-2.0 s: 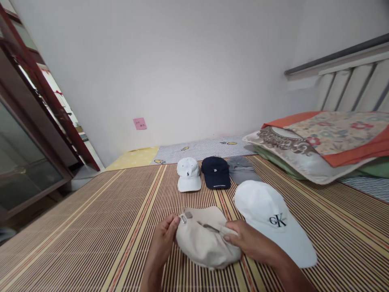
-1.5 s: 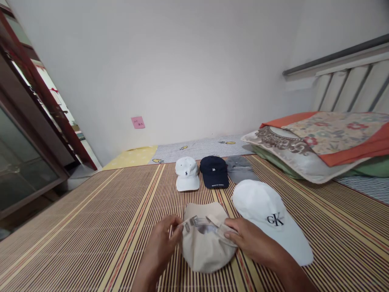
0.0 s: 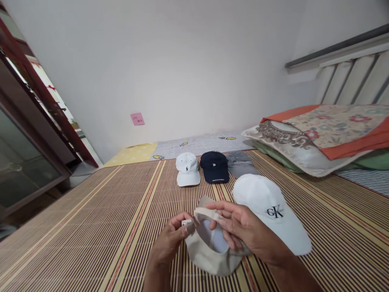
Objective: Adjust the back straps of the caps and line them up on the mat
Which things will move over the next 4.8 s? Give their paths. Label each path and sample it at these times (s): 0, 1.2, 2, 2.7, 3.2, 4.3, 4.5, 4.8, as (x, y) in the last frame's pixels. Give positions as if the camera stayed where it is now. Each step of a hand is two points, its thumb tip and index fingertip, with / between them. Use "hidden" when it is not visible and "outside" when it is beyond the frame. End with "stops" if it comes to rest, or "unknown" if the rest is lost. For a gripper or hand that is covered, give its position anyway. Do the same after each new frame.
beige baseball cap: (213, 240) (217, 242) (219, 242) (220, 243) (220, 244) stops
left hand: (191, 226)/(193, 229) (195, 226)/(198, 231) (200, 228)/(200, 235) (203, 232)/(200, 239) (202, 229)/(201, 236) (205, 232)/(199, 242) (204, 233)/(197, 243) (205, 234)/(199, 245)
right hand: (214, 217)/(205, 210) (211, 229)/(213, 238) (212, 231)/(217, 237) (212, 227)/(217, 232) (210, 228)/(214, 235) (209, 228)/(214, 241) (214, 229)/(217, 238) (210, 234)/(214, 242)

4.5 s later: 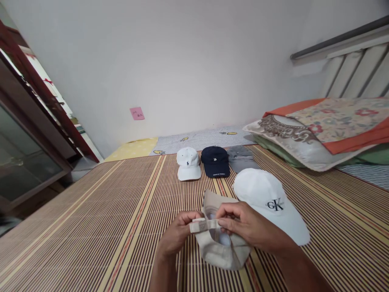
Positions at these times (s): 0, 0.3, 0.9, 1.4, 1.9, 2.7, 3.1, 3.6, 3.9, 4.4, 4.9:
left hand: (205, 224)/(198, 234) (206, 225)/(200, 236) (207, 225)/(199, 234) (206, 226)/(197, 232) (203, 225)/(197, 227) (205, 226)/(200, 226) (205, 223)/(199, 224) (199, 219)/(195, 218) (198, 218)/(193, 220) (197, 218)/(192, 221) (194, 214)/(192, 222)
right hand: (215, 220)/(218, 229) (211, 225)/(215, 233) (212, 223)/(217, 231) (212, 219)/(216, 229) (212, 220)/(218, 229) (210, 219)/(218, 230) (208, 217)/(215, 227) (210, 214)/(215, 226) (219, 225)/(221, 230) (219, 217)/(226, 227) (216, 216)/(221, 224)

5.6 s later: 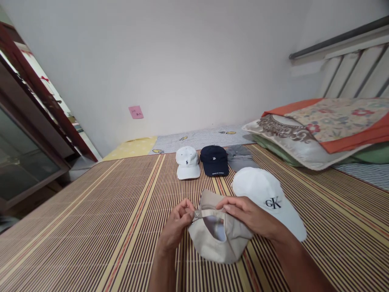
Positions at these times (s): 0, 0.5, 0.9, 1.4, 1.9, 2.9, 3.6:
left hand: (196, 211)/(193, 213) (197, 222)/(199, 214) (200, 223)/(201, 213) (199, 217)/(203, 218) (208, 220)/(204, 224) (204, 222)/(198, 225) (193, 226)/(187, 230)
right hand: (221, 208)/(217, 213) (225, 208)/(222, 215) (218, 222)/(212, 216) (217, 216)/(213, 217) (212, 219)/(212, 223) (217, 210)/(214, 217) (224, 219)/(224, 224)

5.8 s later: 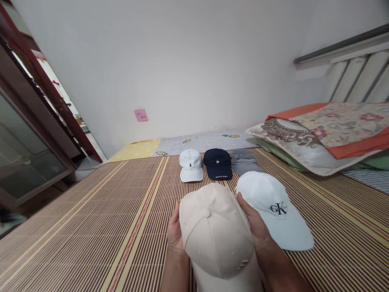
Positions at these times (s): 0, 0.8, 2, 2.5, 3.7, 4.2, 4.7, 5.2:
beige baseball cap: (217, 238) (212, 228) (210, 217) stops
left hand: (182, 202)/(198, 196) (184, 198)/(198, 196) (186, 202)/(190, 196) (186, 200)/(191, 194) (185, 200)/(187, 193) (182, 197)/(183, 194) (176, 204)/(176, 201) (177, 208)/(179, 206)
right hand: (233, 193)/(223, 192) (225, 195)/(213, 199) (223, 187)/(214, 185) (223, 186)/(214, 188) (223, 188)/(219, 189) stops

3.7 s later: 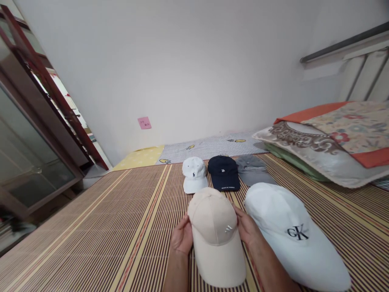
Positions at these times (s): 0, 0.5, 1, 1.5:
left hand: (188, 215)/(191, 207) (185, 212)/(186, 209) (179, 219)/(179, 216) (179, 224)/(182, 222)

